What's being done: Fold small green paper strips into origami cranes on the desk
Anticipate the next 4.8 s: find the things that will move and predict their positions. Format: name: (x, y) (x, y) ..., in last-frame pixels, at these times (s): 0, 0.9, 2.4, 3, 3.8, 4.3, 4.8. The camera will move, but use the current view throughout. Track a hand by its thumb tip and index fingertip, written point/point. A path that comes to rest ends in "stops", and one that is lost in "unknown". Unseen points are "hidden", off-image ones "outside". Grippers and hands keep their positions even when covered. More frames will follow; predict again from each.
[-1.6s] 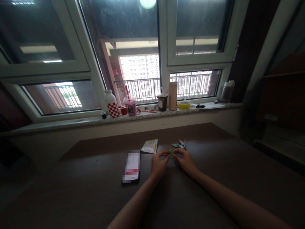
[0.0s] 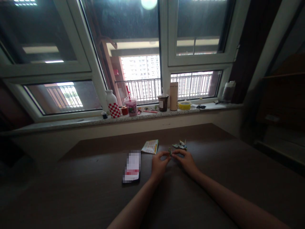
left hand: (170, 157)/(170, 154) (169, 156)/(168, 153) (169, 161)/(169, 154) (168, 160)/(167, 152) (168, 160)/(169, 158) (168, 160)/(168, 158) (168, 162)/(169, 161)

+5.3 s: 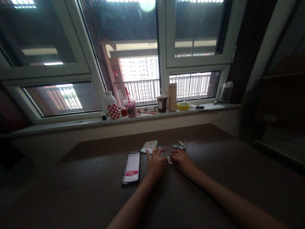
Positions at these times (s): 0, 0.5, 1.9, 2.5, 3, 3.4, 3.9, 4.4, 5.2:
green patterned origami paper crane: (169, 160) (169, 160) (170, 161) (171, 160) (169, 156) stops
left hand: (167, 163)/(169, 163) (168, 161)/(168, 162) (169, 160)/(169, 161) (169, 161)/(170, 162) (167, 158)/(168, 157) (167, 157)/(167, 155) (169, 158)/(169, 157) (169, 157)/(170, 157) (169, 157)/(168, 153)
right hand: (172, 160)/(170, 163) (173, 163)/(168, 164) (172, 158)/(171, 156) (171, 159)/(172, 161) (171, 157)/(170, 157) (171, 156)/(173, 157) (172, 156)/(171, 156) (172, 155)/(172, 152) (172, 156)/(170, 151)

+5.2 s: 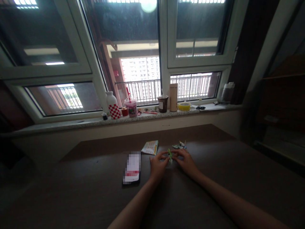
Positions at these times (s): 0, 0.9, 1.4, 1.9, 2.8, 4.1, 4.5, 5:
right hand: (173, 157)/(171, 152) (173, 158)/(172, 156) (174, 158)/(172, 159) (172, 157)/(171, 155) (172, 158)/(172, 157) (173, 156)/(173, 154) (172, 157)/(172, 157) (173, 157)/(172, 158)

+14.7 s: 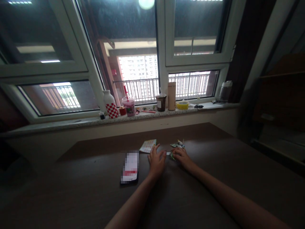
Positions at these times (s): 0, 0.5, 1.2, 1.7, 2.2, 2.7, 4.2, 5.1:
left hand: (165, 153)/(167, 152) (167, 156)/(167, 158) (168, 158)/(168, 160) (167, 157)/(167, 160) (166, 156)/(167, 159) (166, 156)/(167, 159) (166, 157)/(167, 159) (166, 158)/(167, 154)

